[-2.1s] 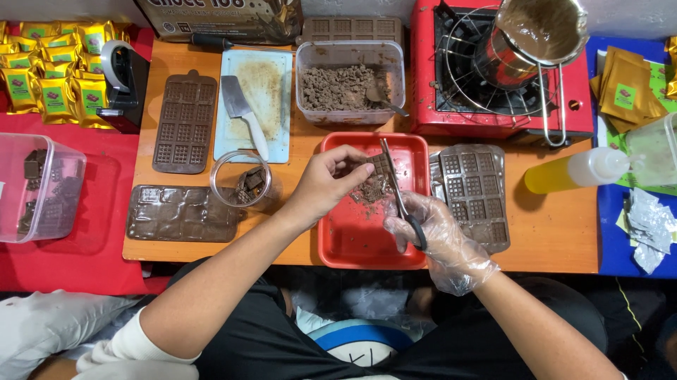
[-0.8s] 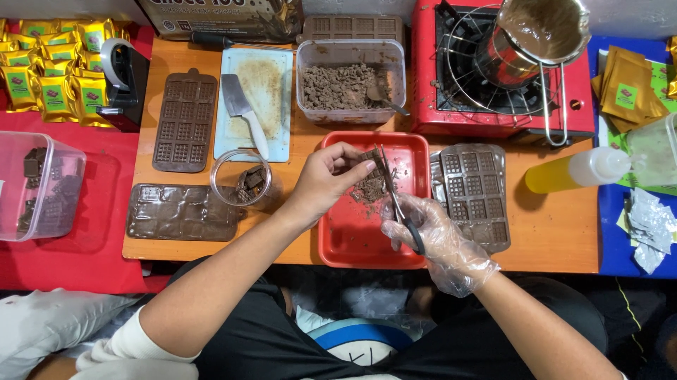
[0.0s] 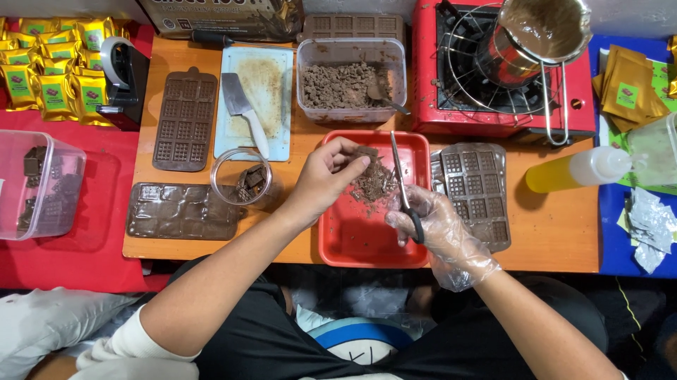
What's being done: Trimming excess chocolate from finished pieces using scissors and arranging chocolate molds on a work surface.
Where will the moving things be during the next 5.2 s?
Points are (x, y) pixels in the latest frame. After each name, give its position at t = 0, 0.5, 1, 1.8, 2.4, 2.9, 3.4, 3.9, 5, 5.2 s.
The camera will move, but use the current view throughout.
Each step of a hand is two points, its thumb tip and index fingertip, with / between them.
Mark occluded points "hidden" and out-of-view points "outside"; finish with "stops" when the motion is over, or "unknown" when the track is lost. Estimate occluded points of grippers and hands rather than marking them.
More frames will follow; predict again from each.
black-handled scissors: (403, 194) (398, 206) (396, 205) (396, 201) (396, 207) (395, 206) (395, 204) (402, 196) stops
small chocolate piece: (365, 156) (371, 162) (372, 164) (371, 162) (369, 157) (370, 158) (369, 159) (365, 156) (376, 164) (376, 164)
left hand: (369, 161)/(367, 150) (374, 163)/(375, 159) (377, 163)/(378, 161) (375, 163)/(372, 155) (378, 165)/(374, 156) (376, 168)/(369, 160) (376, 168)/(368, 162) (371, 163)/(363, 154) (377, 170)/(377, 157) (378, 170)/(377, 157)
right hand: (385, 217)/(391, 210) (379, 224)/(379, 220) (379, 226)/(380, 221) (379, 222)/(386, 218) (379, 224)/(381, 221) (378, 225)/(380, 222) (376, 226)/(383, 224) (383, 218)/(386, 212) (382, 224)/(386, 219) (382, 226)/(387, 219)

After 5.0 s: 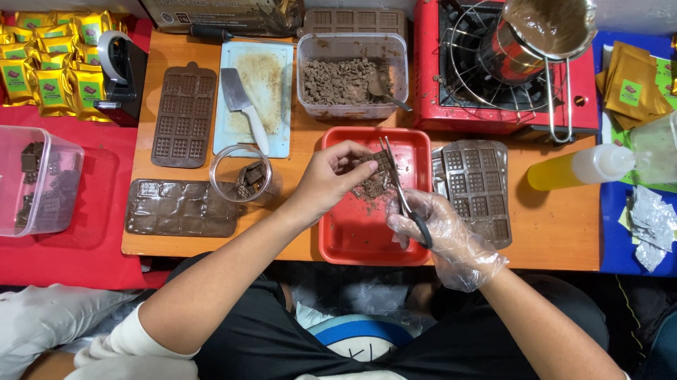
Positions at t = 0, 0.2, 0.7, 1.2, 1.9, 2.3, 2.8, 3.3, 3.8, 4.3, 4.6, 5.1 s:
black-handled scissors: (402, 198) (401, 197) (406, 194) (397, 202) (397, 199) (401, 194) (396, 197) (411, 199) (429, 229) (432, 236) (415, 239) (387, 237)
small chocolate piece: (378, 161) (377, 162) (372, 155) (373, 157) (372, 156) (371, 156) (296, 141) hidden hidden hidden hidden hidden
left hand: (378, 168)/(378, 154) (379, 168)/(378, 154) (372, 159)/(368, 149) (378, 165)/(374, 155) (378, 165)/(374, 155) (375, 161)/(370, 145) (297, 148)/(296, 130) (238, 183)/(241, 181) (242, 189)/(246, 186) (243, 186)/(241, 180) (250, 178)/(245, 177) (381, 209)/(373, 196)
right hand: (383, 222)/(387, 217) (383, 224)/(388, 217) (389, 212)/(389, 204) (375, 222)/(380, 222) (381, 224)/(390, 219) (383, 212)/(390, 207) (399, 222)/(398, 198) (415, 218)/(415, 200) (430, 244)/(422, 226) (428, 237)/(424, 221) (418, 245)/(413, 229) (387, 246)/(393, 236)

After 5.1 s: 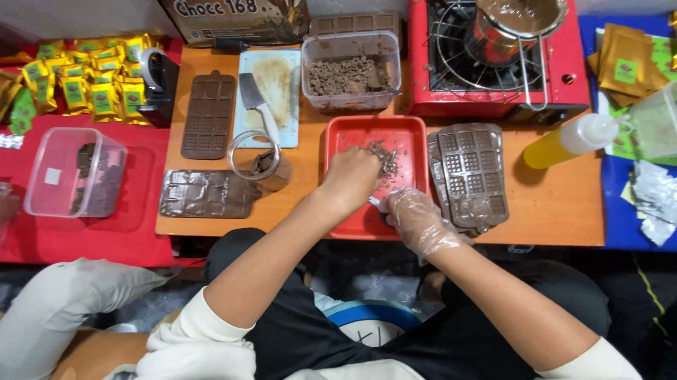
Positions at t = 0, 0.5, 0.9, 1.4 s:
brown silicone chocolate mold: (473, 175) (473, 178) (477, 170) (430, 158)
left hand: (376, 184)/(368, 173) (371, 189)/(371, 158) (384, 196)/(376, 163) (410, 178)/(413, 167)
right hand: (385, 221)/(391, 214) (459, 178)/(497, 155) (470, 163)/(475, 161) (427, 132)/(428, 120)

